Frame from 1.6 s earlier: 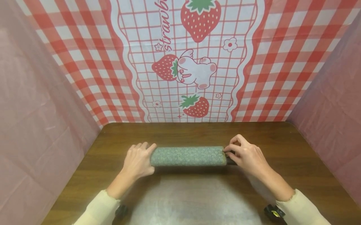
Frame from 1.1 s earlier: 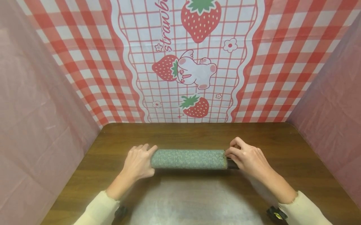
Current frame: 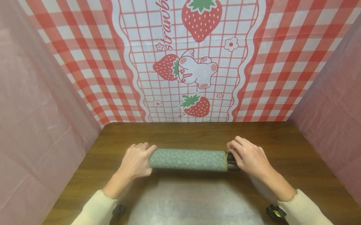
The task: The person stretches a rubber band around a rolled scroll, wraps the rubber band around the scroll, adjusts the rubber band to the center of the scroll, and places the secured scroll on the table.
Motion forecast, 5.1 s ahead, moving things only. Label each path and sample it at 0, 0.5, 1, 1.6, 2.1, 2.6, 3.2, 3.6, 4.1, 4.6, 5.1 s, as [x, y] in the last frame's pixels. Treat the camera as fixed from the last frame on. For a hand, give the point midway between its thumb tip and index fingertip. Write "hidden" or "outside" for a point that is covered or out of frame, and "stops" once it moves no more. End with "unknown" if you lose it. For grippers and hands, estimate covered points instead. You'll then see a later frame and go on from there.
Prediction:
thin yellow rubber band: [227, 159] [228, 164] [229, 167] [227, 165] [227, 163] [225, 160] [224, 160] [226, 161] [228, 166] [226, 164] [216, 155]
right hand: [232, 149] [228, 150] [223, 152] [223, 152] [226, 153] [229, 152] [227, 157] [230, 151] [224, 153] [226, 153] [231, 148]

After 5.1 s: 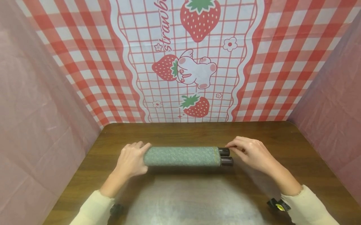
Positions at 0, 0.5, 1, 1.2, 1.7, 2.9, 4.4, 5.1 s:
green patterned rolled scroll: [181, 156] [183, 153] [183, 153] [183, 153] [183, 151] [183, 149] [178, 149] [177, 146]
thin yellow rubber band: [216, 156] [218, 151] [219, 147] [219, 146] [218, 140] [219, 137] [213, 136] [210, 136]
left hand: [151, 153] [153, 153] [155, 158] [156, 159] [156, 161] [157, 167] [154, 162] [152, 154]
right hand: [230, 148] [225, 150] [227, 146] [229, 144] [232, 139] [226, 142] [222, 149] [231, 149]

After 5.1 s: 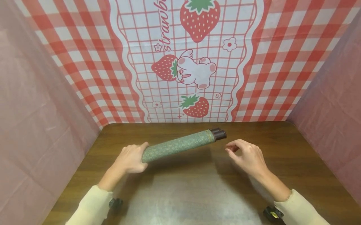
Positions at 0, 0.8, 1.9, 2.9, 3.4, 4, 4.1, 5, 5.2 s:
green patterned rolled scroll: [177, 146] [183, 152] [200, 153] [196, 149] [192, 148] [196, 151] stops
thin yellow rubber band: [210, 136] [218, 149] [235, 151] [233, 147] [231, 146] [235, 151] stops
left hand: [151, 155] [154, 154] [171, 154] [163, 151] [160, 150] [163, 151] stops
right hand: [230, 149] [228, 146] [242, 152] [237, 147] [230, 147] [230, 151] [230, 151] stops

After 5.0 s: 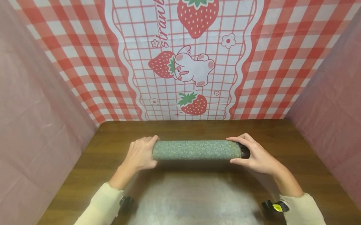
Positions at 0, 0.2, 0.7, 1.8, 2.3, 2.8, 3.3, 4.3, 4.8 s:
thin yellow rubber band: [235, 150] [235, 150] [233, 150] [230, 150] [230, 152] [228, 153] stops

